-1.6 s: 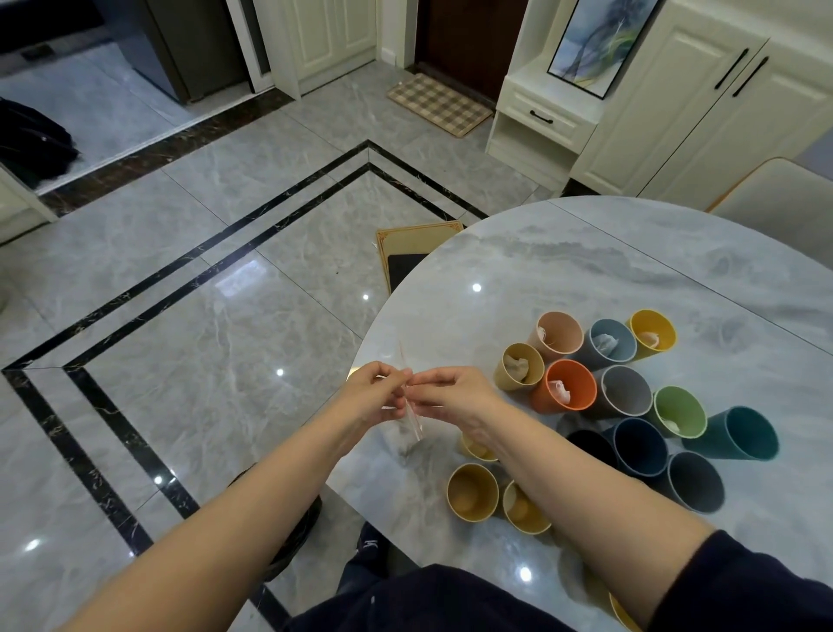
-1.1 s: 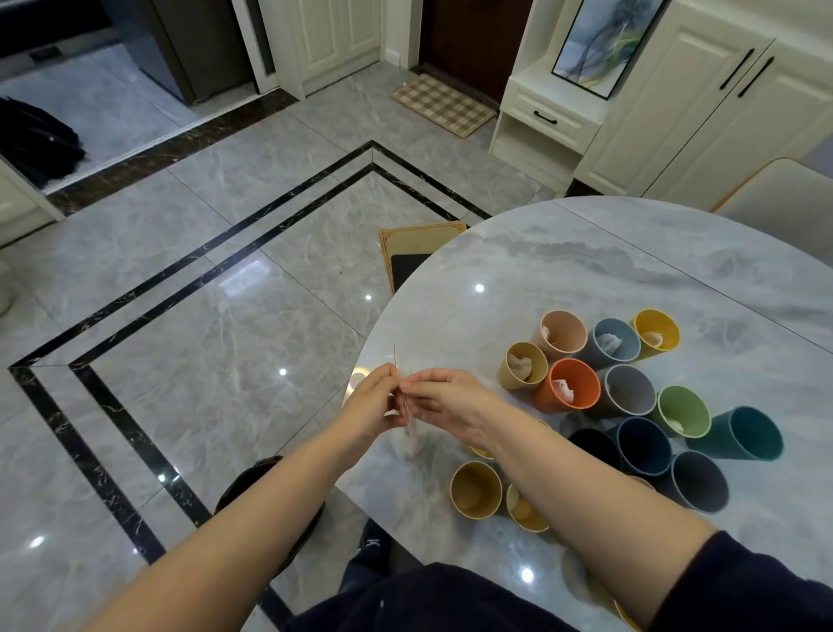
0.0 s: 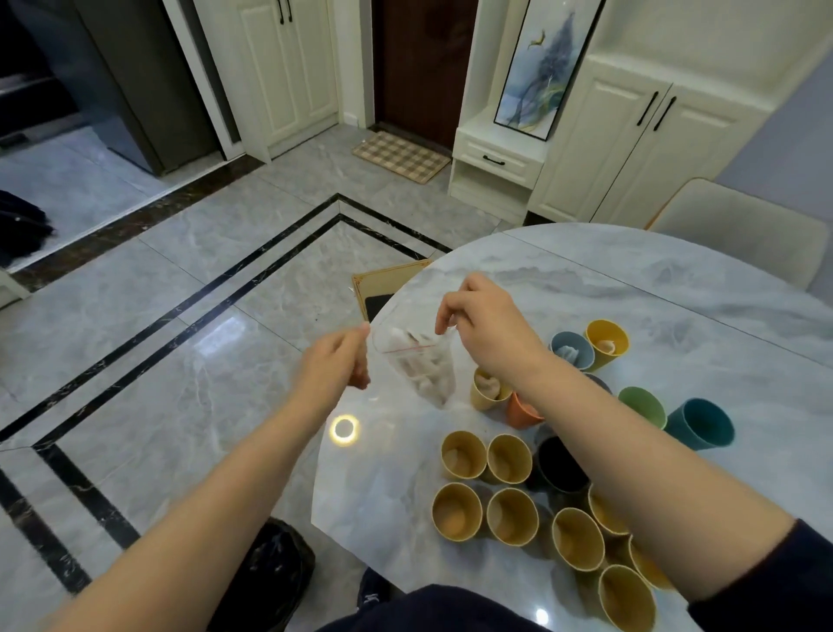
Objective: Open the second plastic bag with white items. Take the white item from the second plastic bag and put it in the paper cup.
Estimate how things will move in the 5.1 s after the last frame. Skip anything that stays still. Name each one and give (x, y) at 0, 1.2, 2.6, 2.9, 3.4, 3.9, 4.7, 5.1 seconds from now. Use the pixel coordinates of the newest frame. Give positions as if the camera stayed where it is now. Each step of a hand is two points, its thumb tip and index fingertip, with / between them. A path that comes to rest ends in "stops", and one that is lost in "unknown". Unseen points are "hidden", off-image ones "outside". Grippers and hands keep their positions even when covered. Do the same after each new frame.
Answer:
clear zip plastic bag: (419, 364) (454, 364) (423, 382) (408, 392) (419, 395) (447, 414) (425, 395) (450, 397)
white tea bag: hidden hidden (486, 445) (473, 448) (456, 457) stops
white tea bag: hidden hidden hidden hidden hidden hidden (525, 447) (504, 466)
left hand: (360, 330)/(357, 363) (428, 338)/(460, 340) (401, 358)/(423, 361) (388, 369)/(411, 366) (398, 371)/(413, 371) (438, 386)/(459, 384) (412, 382)/(420, 375) (432, 382)/(444, 381)
right hand: (461, 311)/(440, 329) (456, 381)/(457, 378) (496, 432)/(491, 433) (483, 436)/(480, 431) (483, 378)/(470, 374) (468, 399)/(464, 403) (540, 434)/(537, 428) (540, 405)/(540, 390)

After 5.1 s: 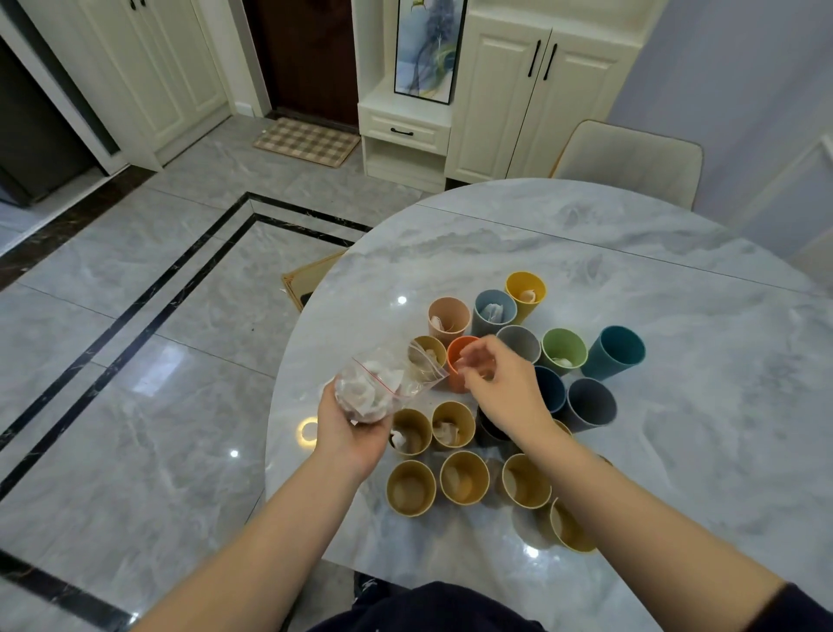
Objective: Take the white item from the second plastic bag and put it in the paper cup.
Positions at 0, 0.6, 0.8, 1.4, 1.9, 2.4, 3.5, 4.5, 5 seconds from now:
clear zip plastic bag: (380, 381) (417, 382) (425, 383) (464, 369) (441, 371) (443, 371) (473, 371) (462, 369) (481, 364)
white tea bag: hidden hidden hidden (497, 354) (511, 412) (497, 428) stops
white tea bag: hidden hidden hidden hidden hidden hidden (509, 371) (539, 401) (539, 401)
left hand: (357, 370)/(372, 366) (419, 361)/(436, 362) (425, 359)/(441, 368) (434, 351)/(454, 357) (407, 355)/(428, 361) (408, 355)/(431, 358) (451, 347)/(466, 346) (440, 355)/(449, 352) (468, 345)/(479, 347)
right hand: (465, 368)/(462, 354) (421, 397)/(416, 378) (436, 389)/(425, 373) (506, 341)/(493, 327) (524, 401)/(519, 388) (517, 389)/(516, 370) (517, 358)/(516, 360) (570, 346)/(562, 342) (520, 357)/(504, 334)

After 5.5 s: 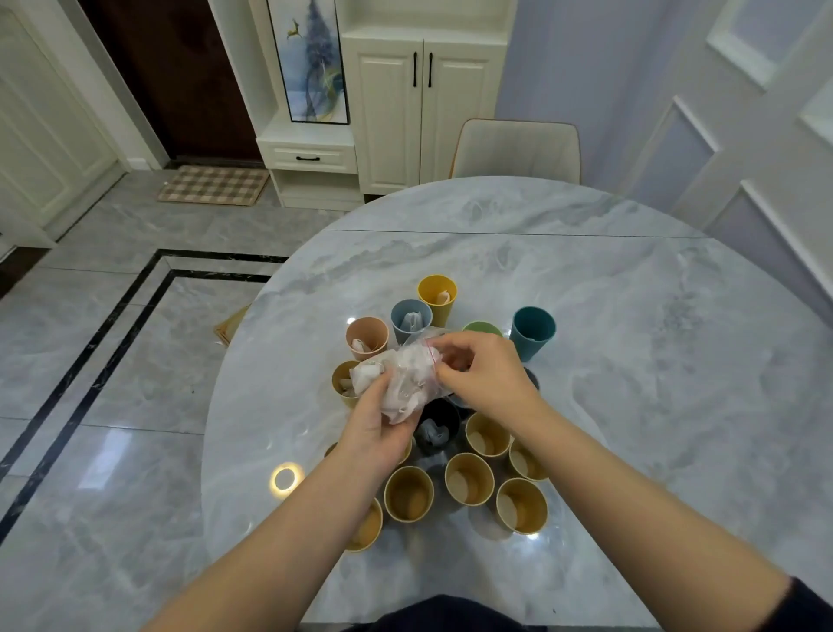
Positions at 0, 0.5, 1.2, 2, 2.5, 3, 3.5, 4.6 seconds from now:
clear zip plastic bag: (407, 377) (432, 366) (431, 371) (426, 362) (421, 373) (411, 369) (406, 378) (422, 394)
white tea bag: (427, 358) (532, 346) (510, 379) hidden hidden (501, 401) hidden hidden
white tea bag: hidden hidden hidden hidden (441, 362) (503, 338) (508, 420) hidden
left hand: (397, 366)/(401, 363) (409, 356)/(422, 357) (409, 358)/(420, 361) (410, 338)/(424, 340) (402, 345)/(421, 351) (380, 355)/(396, 362) (375, 364)/(393, 369) (411, 374)/(421, 380)
right hand: (433, 362)/(424, 337) (558, 337)/(545, 329) (518, 378)/(515, 370) (459, 348)/(451, 324) (451, 353)/(453, 348) (536, 323)/(534, 335) (519, 416)/(513, 399) (444, 391)/(446, 375)

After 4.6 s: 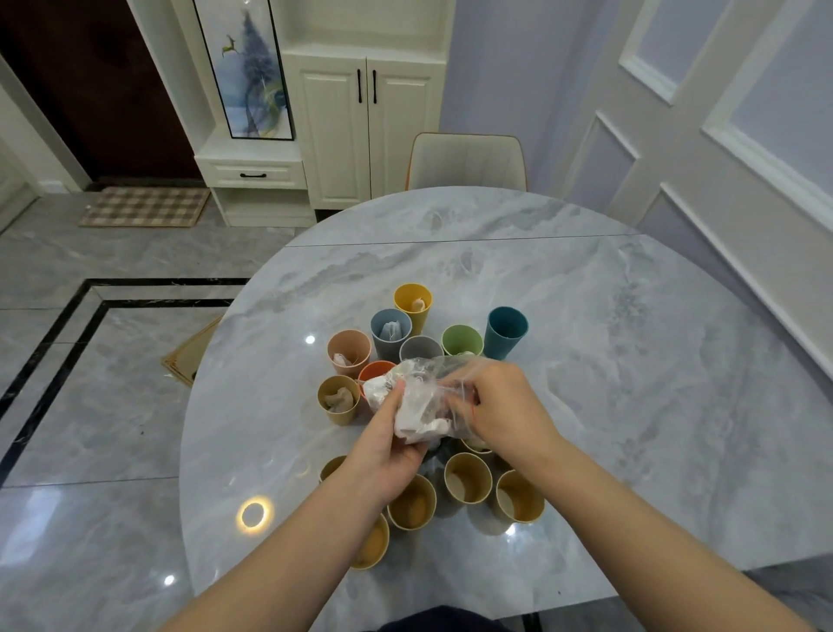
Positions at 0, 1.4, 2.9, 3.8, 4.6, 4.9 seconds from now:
clear zip plastic bag: (422, 399) (452, 393) (438, 412) (492, 381) (444, 400) (430, 427)
white tea bag: hidden hidden hidden (550, 388) (577, 355) (551, 437)
left hand: (409, 380)/(416, 385) (427, 383)/(427, 392) (438, 411)/(424, 395) (489, 414)/(480, 389) (458, 434)/(438, 418) (438, 468)/(422, 449)
right hand: (444, 393)/(443, 377) (543, 439)/(536, 414) (446, 434)/(446, 417) (551, 366)/(509, 332) (557, 333)/(532, 326) (546, 416)/(526, 411)

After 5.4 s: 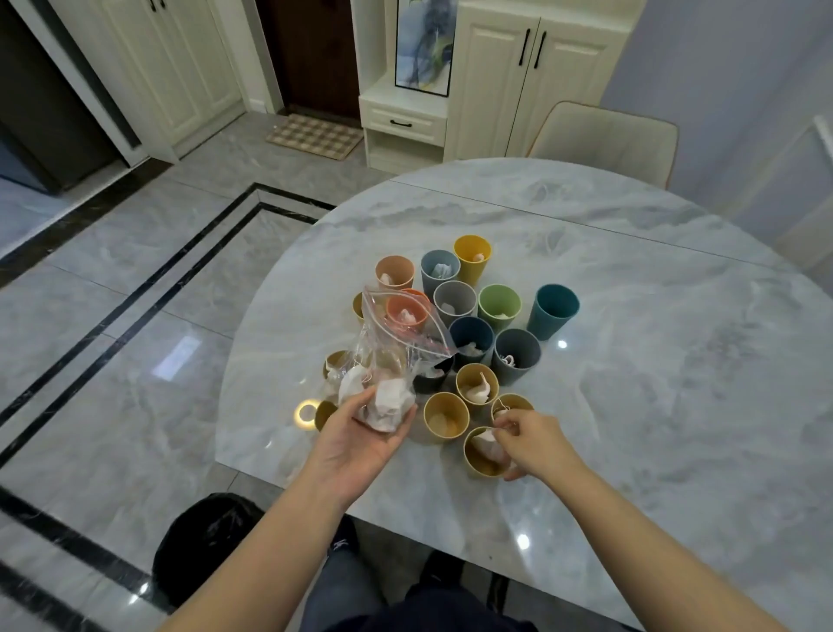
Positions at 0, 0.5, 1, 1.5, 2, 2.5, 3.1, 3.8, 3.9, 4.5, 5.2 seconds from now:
clear zip plastic bag: (394, 358) (407, 338) (408, 362) (386, 358) (349, 343) (349, 355) (393, 373) (400, 389) (398, 388) (326, 370) (321, 382)
white tea bag: hidden hidden hidden (408, 350) (461, 373) (441, 418) stops
white tea bag: hidden hidden hidden hidden hidden hidden hidden (404, 396) (402, 393) (401, 358) (392, 415)
white tea bag: hidden hidden hidden hidden hidden hidden hidden (372, 424) (371, 419) (287, 413) (279, 414)
left hand: (386, 390)/(385, 376) (390, 372)/(394, 353) (404, 397)/(402, 361) (382, 380)/(374, 361) (335, 376)/(332, 357) (336, 396)/(335, 375) (369, 416)/(372, 381) (375, 392)/(381, 383) (370, 391)/(376, 377) (283, 406)/(281, 392) (271, 404)/(274, 389)
right hand: (499, 428)/(492, 425) (483, 301)/(460, 294) (426, 372)/(413, 345) (415, 338)/(421, 347) (472, 362)/(459, 354) (456, 403)/(446, 395) (444, 347)/(407, 357) (389, 388)/(392, 377) (388, 378)/(385, 369) (402, 345)/(396, 336) (392, 402)/(387, 391)

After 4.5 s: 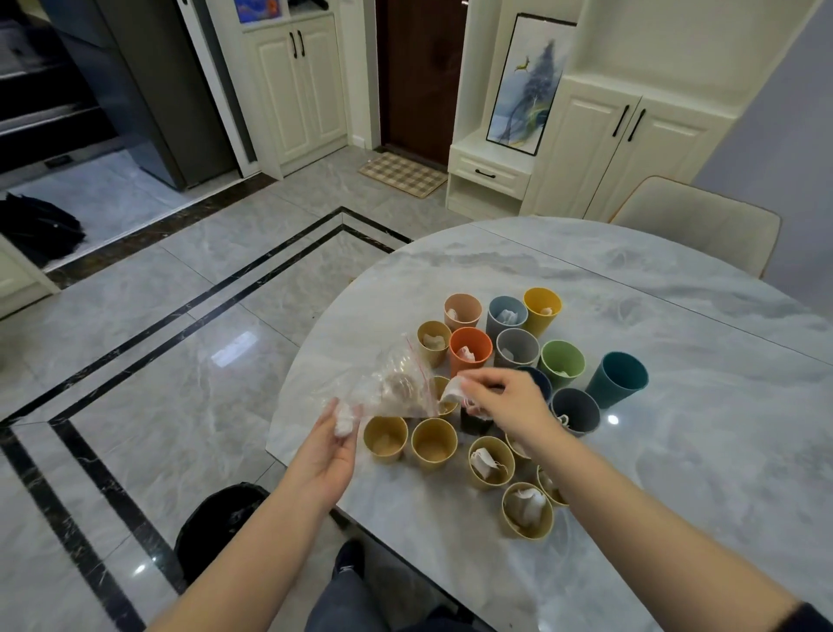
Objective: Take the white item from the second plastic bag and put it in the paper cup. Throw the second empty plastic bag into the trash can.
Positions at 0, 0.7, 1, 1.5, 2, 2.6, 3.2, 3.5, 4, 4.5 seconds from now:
clear zip plastic bag: (388, 387) (382, 396) (396, 395) (415, 405) (397, 406) (332, 380) (293, 381) (280, 379) (264, 338) (201, 329)
white tea bag: (458, 392) (435, 446) (432, 449) (432, 449) (432, 449) (432, 449) hidden hidden hidden hidden
white tea bag: (345, 418) (339, 417) (354, 412) (382, 409) (391, 391) (378, 365) (387, 432) (366, 432) hidden hidden
left hand: (344, 411)/(344, 398) (336, 407)/(339, 394) (350, 401)/(354, 386) (384, 420)/(391, 383) (389, 409)/(392, 405) (298, 395)/(303, 394) (247, 411)/(255, 408) (241, 405)/(251, 404) (240, 392)/(241, 375) (185, 373)/(191, 364)
right hand: (466, 379)/(460, 369) (441, 433)/(436, 421) (462, 378)/(453, 374) (421, 402)/(412, 373) (390, 409)/(387, 382) (373, 369)/(384, 364) (392, 433)/(394, 420) (374, 411)/(371, 402) (259, 352)/(270, 359) (212, 359)/(218, 335)

